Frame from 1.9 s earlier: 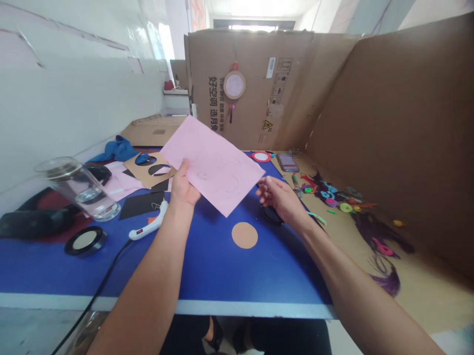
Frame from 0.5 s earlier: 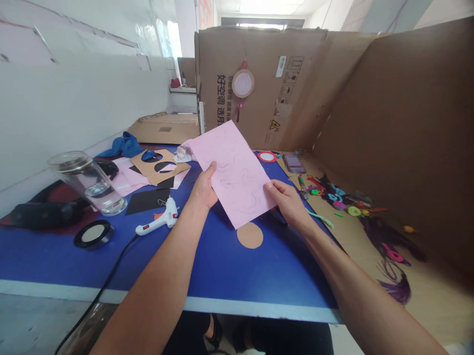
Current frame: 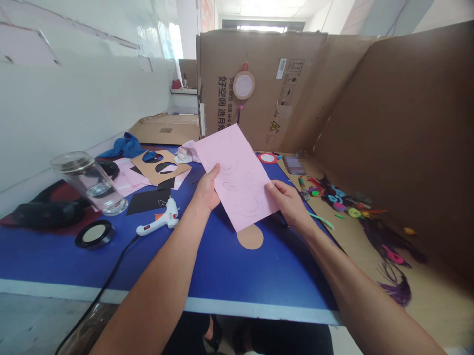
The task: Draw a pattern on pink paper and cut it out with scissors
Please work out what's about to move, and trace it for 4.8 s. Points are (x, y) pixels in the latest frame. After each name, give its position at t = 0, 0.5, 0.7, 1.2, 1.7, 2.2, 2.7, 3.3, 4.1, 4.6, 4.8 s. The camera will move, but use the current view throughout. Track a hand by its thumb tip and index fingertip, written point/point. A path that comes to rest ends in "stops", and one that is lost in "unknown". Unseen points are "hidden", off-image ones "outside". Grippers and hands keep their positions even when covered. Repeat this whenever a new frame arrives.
pink paper sheet with pencil drawing: (236, 177) (234, 183) (236, 187) (243, 193) (244, 193) (244, 194) (245, 198) (254, 214) (262, 204) (259, 199) (255, 197)
left hand: (222, 163)/(229, 159) (212, 161)/(220, 157) (214, 163)/(222, 161) (223, 166)/(229, 162) (219, 164)/(225, 161) (216, 163)/(222, 161) (216, 164)/(225, 162) (236, 177)/(244, 177) (252, 186)/(257, 186) (248, 184)/(253, 183) (244, 181)/(250, 181)
right hand: (265, 184)/(262, 190) (261, 188)/(262, 196) (260, 189)/(261, 197) (260, 190)/(263, 198) (260, 191)/(265, 198) (259, 192)/(263, 198) (259, 191)/(262, 197) (261, 188)/(258, 190) (272, 182)/(269, 184) stops

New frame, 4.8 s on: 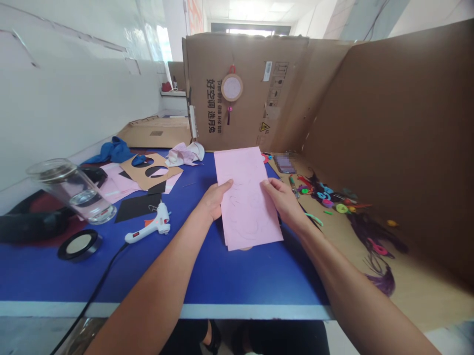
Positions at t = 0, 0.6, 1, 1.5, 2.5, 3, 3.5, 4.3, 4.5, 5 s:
pink paper sheet with pencil drawing: (246, 198) (248, 191) (249, 189) (247, 194) (302, 173) (258, 187) (257, 193) (258, 197) (258, 197) (255, 193)
left hand: (234, 182)/(240, 182) (242, 184)/(247, 181) (242, 184)/(246, 182) (230, 174)/(232, 176) (240, 180)/(245, 178) (236, 170)/(245, 176) (238, 173)/(241, 178) stops
right hand: (261, 181)/(260, 188) (263, 181)/(264, 187) (264, 180)/(267, 189) (261, 182)/(265, 191) (272, 188)/(271, 187) (270, 178)/(265, 183) (266, 179)/(263, 185) (262, 182)/(258, 188) (261, 182)/(257, 189) (264, 180)/(261, 186)

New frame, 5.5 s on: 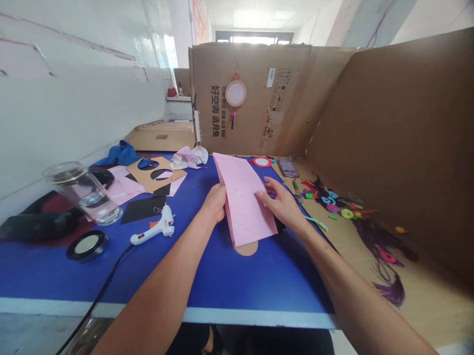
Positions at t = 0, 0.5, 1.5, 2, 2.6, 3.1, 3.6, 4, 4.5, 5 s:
pink paper sheet with pencil drawing: (245, 199) (231, 195) (236, 188) (245, 175) (233, 127) (235, 179) (229, 189) (226, 202) (221, 229) (238, 231)
left hand: (241, 185)/(242, 181) (218, 181)/(220, 175) (222, 174)/(220, 177) (231, 172)/(229, 176) (210, 150)/(207, 160) (226, 191)/(218, 177) (225, 187)/(215, 179) (220, 179)/(221, 180) (221, 181)/(229, 183) (233, 190)/(241, 193)
right hand: (257, 191)/(262, 178) (239, 231)/(234, 191) (273, 183)/(267, 185) (308, 166)/(306, 184) (316, 163)/(311, 160) (280, 190)/(270, 182) (266, 199)/(253, 198) (249, 240)/(232, 233) (283, 171)/(270, 178) (275, 182)/(275, 176)

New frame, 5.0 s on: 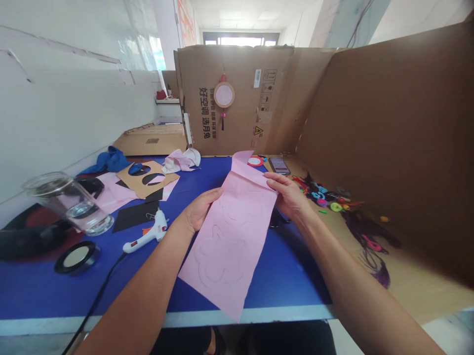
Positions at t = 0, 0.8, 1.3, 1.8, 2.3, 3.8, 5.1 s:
pink paper sheet with pencil drawing: (232, 232) (252, 196) (247, 197) (246, 194) stops
left hand: (225, 192)/(233, 194) (228, 205)/(234, 201) (218, 189)/(227, 195) (210, 182)/(224, 191) (208, 181)/(222, 189) (207, 183)/(222, 188) (209, 185)/(224, 189)
right hand: (265, 181)/(265, 175) (283, 174)/(284, 169) stops

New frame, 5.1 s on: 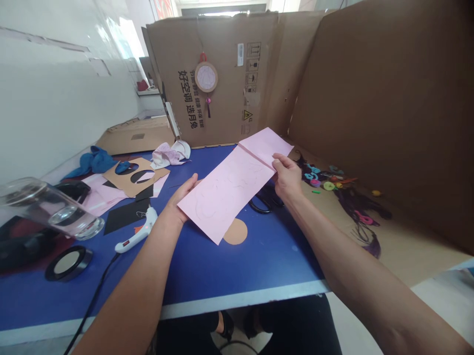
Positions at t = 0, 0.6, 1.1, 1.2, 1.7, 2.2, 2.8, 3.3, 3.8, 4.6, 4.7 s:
pink paper sheet with pencil drawing: (234, 183) (227, 192) (215, 182) (213, 183) (204, 178) (194, 176) (186, 176) (182, 174) (176, 176) stops
black scissors: (264, 200) (264, 200) (264, 200) (264, 200) (264, 200) (264, 200) (257, 188) (238, 191) (227, 195) (203, 185) (208, 184)
left hand: (198, 177)/(214, 180) (204, 176)/(225, 185) (194, 184)/(211, 182) (202, 182)/(218, 182) (215, 180)/(219, 177) (208, 181)/(212, 178) (203, 179)/(206, 175) (197, 178)/(199, 172) (186, 177)/(188, 170) (188, 175)/(190, 170) (189, 176)/(192, 170)
right hand: (272, 160)/(273, 155) (266, 162)/(268, 158) (261, 164)/(267, 161) (260, 165)/(265, 162) (246, 173)/(251, 165) (261, 194)/(259, 183) (259, 198)/(257, 183) (251, 204)/(244, 191) (239, 211)/(242, 197) (235, 183)/(237, 194) (234, 183)/(237, 193)

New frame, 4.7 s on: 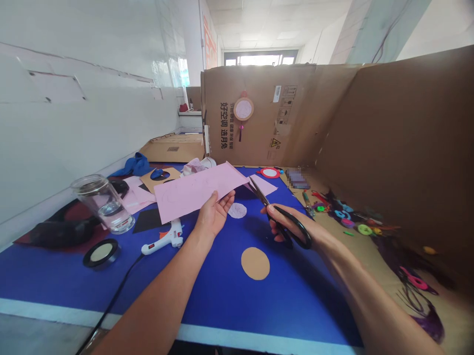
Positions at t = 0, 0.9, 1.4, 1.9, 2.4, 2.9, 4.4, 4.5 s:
left hand: (217, 191)/(220, 186) (225, 192)/(230, 189) (225, 192)/(230, 189) (225, 192)/(229, 188) (228, 194)/(229, 192) (229, 195)/(229, 193) (233, 196)/(235, 196) (234, 197)/(236, 196)
right hand: (264, 207)/(263, 216) (266, 201)/(264, 212) (265, 203)/(268, 215) (263, 205)/(272, 218) (256, 210)/(262, 222) (254, 215)/(264, 223) (257, 213)/(265, 219) (258, 210)/(266, 219)

